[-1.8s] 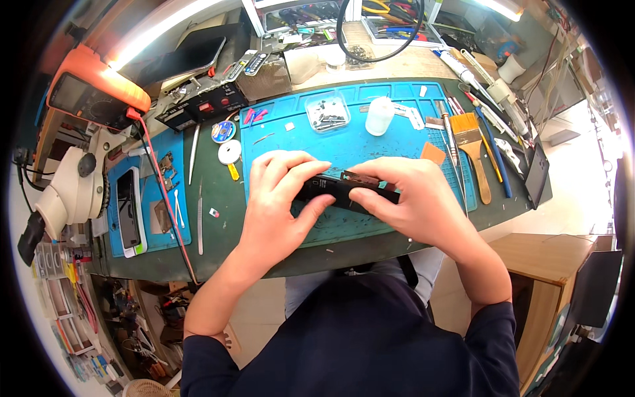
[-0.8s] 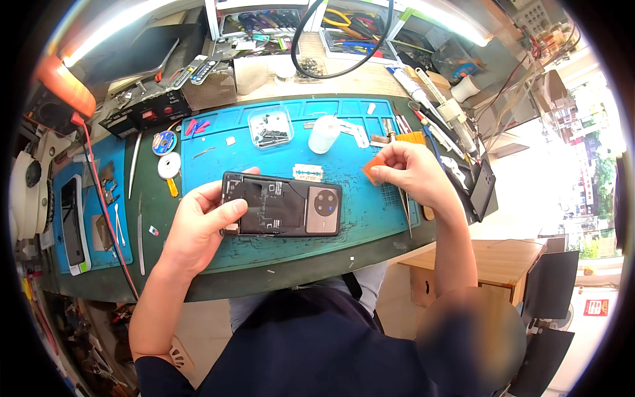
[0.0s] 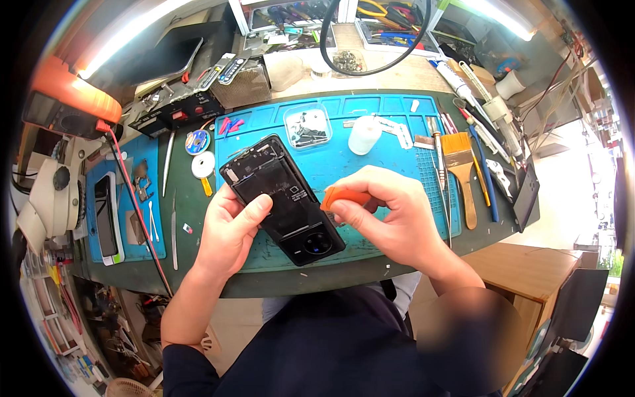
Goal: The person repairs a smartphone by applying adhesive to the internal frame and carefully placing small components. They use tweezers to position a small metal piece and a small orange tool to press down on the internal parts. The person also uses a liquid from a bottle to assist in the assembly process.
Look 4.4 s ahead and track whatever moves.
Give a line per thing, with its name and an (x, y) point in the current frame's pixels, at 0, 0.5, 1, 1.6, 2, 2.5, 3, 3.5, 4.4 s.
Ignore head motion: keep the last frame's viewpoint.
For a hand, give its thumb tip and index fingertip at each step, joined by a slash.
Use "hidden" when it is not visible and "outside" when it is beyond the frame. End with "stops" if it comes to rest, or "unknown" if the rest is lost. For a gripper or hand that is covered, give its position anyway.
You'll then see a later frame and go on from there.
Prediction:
black smartphone with exposed back: (283, 201) (282, 203) (283, 204) (285, 204) (284, 200) (290, 197) (300, 200) (298, 199) (293, 197)
orange plastic pry card: (344, 198) (343, 194) (338, 200) (342, 197) (330, 185) (351, 193) (355, 200) (354, 202) (343, 201)
double-edge razor blade: (340, 211) (333, 219) (334, 225) (337, 223) (335, 212) hidden hidden hidden (377, 207)
left hand: (264, 200)/(264, 173) (261, 203)/(262, 170) (261, 204)/(264, 170) (263, 205)/(265, 170) (255, 190)/(263, 167) (265, 191)/(271, 161) (298, 184)/(291, 158) (292, 182)/(286, 158) (287, 173)/(293, 158)
right hand: (335, 206)/(332, 194) (331, 203)/(330, 190) (331, 208)/(329, 202) (329, 211)/(328, 192) (339, 220)/(336, 194) (338, 203)/(335, 185) (338, 208)/(338, 208) (337, 210)/(336, 211) (372, 171)/(386, 139)

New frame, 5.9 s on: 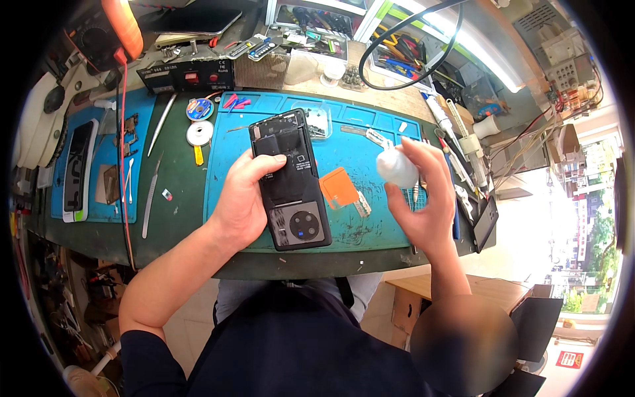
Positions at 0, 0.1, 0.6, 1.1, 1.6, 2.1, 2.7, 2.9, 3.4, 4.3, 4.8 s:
black smartphone with exposed back: (290, 180) (291, 177) (299, 172) (299, 173) (303, 179) (304, 183) (296, 174) (294, 172) (292, 171) (282, 163) (288, 166)
translucent plastic squeeze bottle: (398, 168) (392, 156) (364, 147) (364, 147) (364, 147) (364, 147) (364, 147) (364, 147) (364, 147) (364, 147) (379, 174)
left hand: (275, 154)/(290, 143) (278, 152)/(293, 143) (300, 169)/(299, 145) (308, 184)/(294, 141) (313, 191)/(301, 142) (313, 194)/(303, 145) (307, 180)/(297, 142) (308, 178)/(296, 141) (305, 177)/(295, 142) (289, 162)/(284, 137) (283, 152)/(290, 135)
right hand: (387, 182)/(396, 141) (378, 171)/(389, 133) (393, 170)/(391, 151) (336, 192)/(330, 193) (329, 201)/(328, 204) (326, 205)/(331, 209) (324, 202)/(324, 213) (325, 203)/(324, 213) (321, 207)/(320, 212) (366, 166)/(389, 140) (383, 183)/(366, 159)

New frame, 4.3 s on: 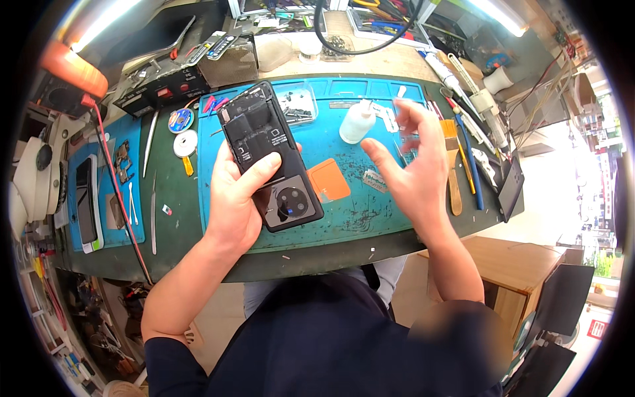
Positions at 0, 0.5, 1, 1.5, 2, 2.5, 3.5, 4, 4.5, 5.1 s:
orange plastic pry card: (328, 181) (328, 181) (328, 181) (328, 181) (329, 183) (329, 186) (332, 193) (334, 194) (333, 198) (335, 191)
translucent plastic squeeze bottle: (357, 122) (378, 152) (382, 145) (368, 123) stops
left hand: (276, 155)/(270, 127) (268, 145)/(276, 124) (268, 145)/(278, 123) (270, 146)/(277, 125) (284, 156)/(270, 123) (292, 163)/(277, 127) (288, 163)/(272, 125) (280, 157)/(268, 125) (274, 155)/(263, 124) (262, 144)/(266, 124)
right hand: (367, 143)/(387, 110) (388, 160)/(359, 137) (386, 153)/(364, 127) (366, 140)/(377, 109) (328, 188)/(323, 185) (325, 190)/(326, 193) (323, 202)/(328, 198) (318, 205)/(324, 201) (317, 209)/(324, 207) (364, 135)/(384, 104)

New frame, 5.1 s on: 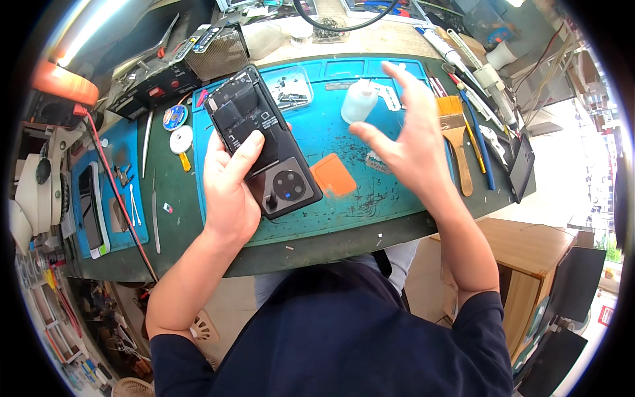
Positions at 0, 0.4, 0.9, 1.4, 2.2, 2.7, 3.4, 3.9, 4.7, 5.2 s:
orange plastic pry card: (333, 176) (333, 176) (333, 176) (333, 176) (335, 179) (337, 181) (339, 184) (335, 188) (342, 183) (345, 181)
translucent plastic squeeze bottle: (359, 101) (377, 136) (367, 140) (363, 99) (358, 101) stops
left hand: (253, 133)/(257, 113) (236, 129)/(259, 112) (234, 127)/(260, 111) (253, 131)/(266, 113) (270, 143)/(253, 114) (273, 150)/(252, 114) (275, 151)/(257, 116) (266, 144)/(254, 115) (265, 144)/(250, 115) (271, 150)/(252, 116)
right hand: (361, 115)/(378, 81) (386, 142)/(356, 123) (378, 146)/(343, 130) (353, 119)/(365, 81) (322, 187)/(328, 186) (320, 191)/(329, 188) (320, 196)/(330, 192) (317, 201)/(326, 197) (323, 189)/(330, 190) (326, 192)/(330, 188)

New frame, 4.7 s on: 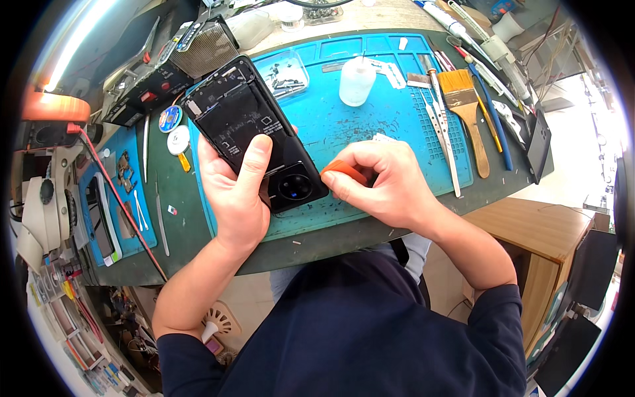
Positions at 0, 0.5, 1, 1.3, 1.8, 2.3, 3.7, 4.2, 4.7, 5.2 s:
black smartphone with exposed back: (257, 137) (262, 137) (271, 138) (274, 139) (281, 138) (286, 140) (277, 142) stops
orange plastic pry card: (344, 172) (347, 170) (343, 170) (343, 169) (344, 172) (346, 165) (336, 191) (329, 181) (337, 169) (334, 182)
left hand: (260, 136)/(243, 107) (268, 142)/(245, 108) (277, 145)/(256, 108) (280, 147)/(259, 109) (290, 149)/(266, 105) (294, 147)/(274, 104) (283, 149)/(264, 109) (280, 142)/(263, 107) (285, 150)/(263, 110) (283, 143)/(266, 109)
right hand: (328, 178)/(336, 178) (331, 181)/(336, 176) (329, 183)/(346, 179) (330, 185)/(348, 179) (331, 190)/(344, 180) (334, 183)/(342, 173) (331, 208)/(344, 196) (331, 191)/(336, 188) (328, 184)/(338, 179) (329, 197)/(343, 188)

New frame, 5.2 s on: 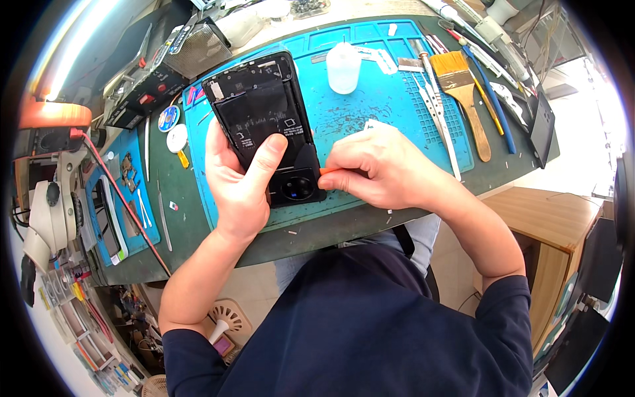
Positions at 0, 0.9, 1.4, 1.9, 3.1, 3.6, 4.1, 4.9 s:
black smartphone with exposed back: (267, 132) (255, 131) (261, 133) (261, 132) (249, 121) (257, 127) (251, 128) (234, 126)
orange plastic pry card: (328, 171) (324, 150) (324, 150) (324, 150) (318, 161) (320, 163) (321, 167) (315, 144)
translucent plastic squeeze bottle: (343, 68) (343, 68) (374, 106) (361, 127) (350, 67) stops
left hand: (273, 134)/(256, 103) (246, 118)/(256, 99) (214, 114)/(257, 95) (213, 112)/(256, 93) (257, 123)/(249, 90) (269, 127)/(257, 98) (260, 126)/(254, 98) (240, 117)/(225, 101)
right hand: (324, 186)/(338, 177) (348, 108)/(359, 84) (378, 113)/(346, 85) (352, 134)/(321, 123) (313, 170)/(323, 173) (309, 180)/(315, 174) (309, 182)/(314, 180) (303, 151)/(308, 166)

